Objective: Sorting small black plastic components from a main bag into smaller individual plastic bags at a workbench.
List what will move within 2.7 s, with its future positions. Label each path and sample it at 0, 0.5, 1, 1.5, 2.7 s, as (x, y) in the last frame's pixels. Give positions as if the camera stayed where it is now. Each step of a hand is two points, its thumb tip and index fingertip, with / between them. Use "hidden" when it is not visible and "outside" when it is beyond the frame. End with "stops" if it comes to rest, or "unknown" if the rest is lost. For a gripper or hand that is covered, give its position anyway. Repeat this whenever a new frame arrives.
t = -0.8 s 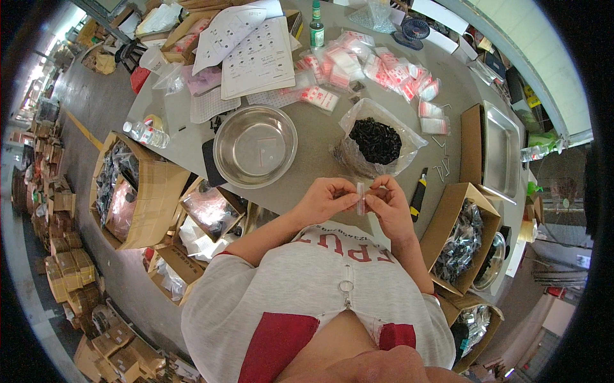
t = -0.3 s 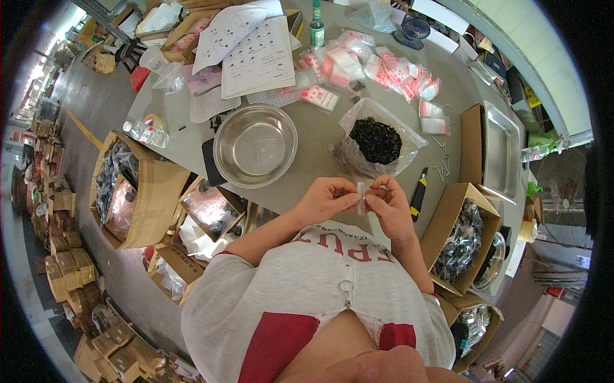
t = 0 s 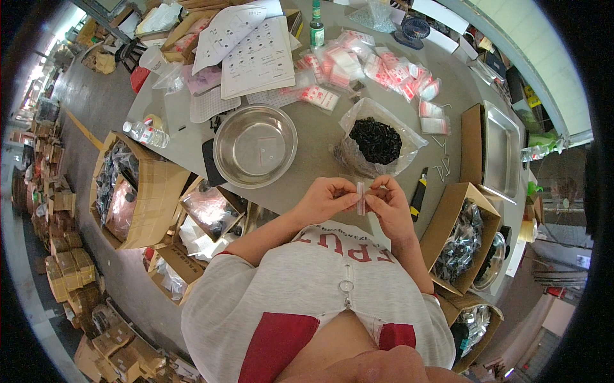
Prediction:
small clear zip bag: (361, 198) (361, 198) (362, 196) (359, 194) (355, 178)
left hand: (356, 197)/(358, 199) (356, 197)/(358, 198) (356, 196)/(355, 196) (356, 194)/(352, 192) (357, 180)/(341, 161)
right hand: (367, 196)/(372, 187) (368, 196)/(372, 187) (363, 199)/(371, 188) (366, 196)/(367, 193) (373, 202)/(360, 191)

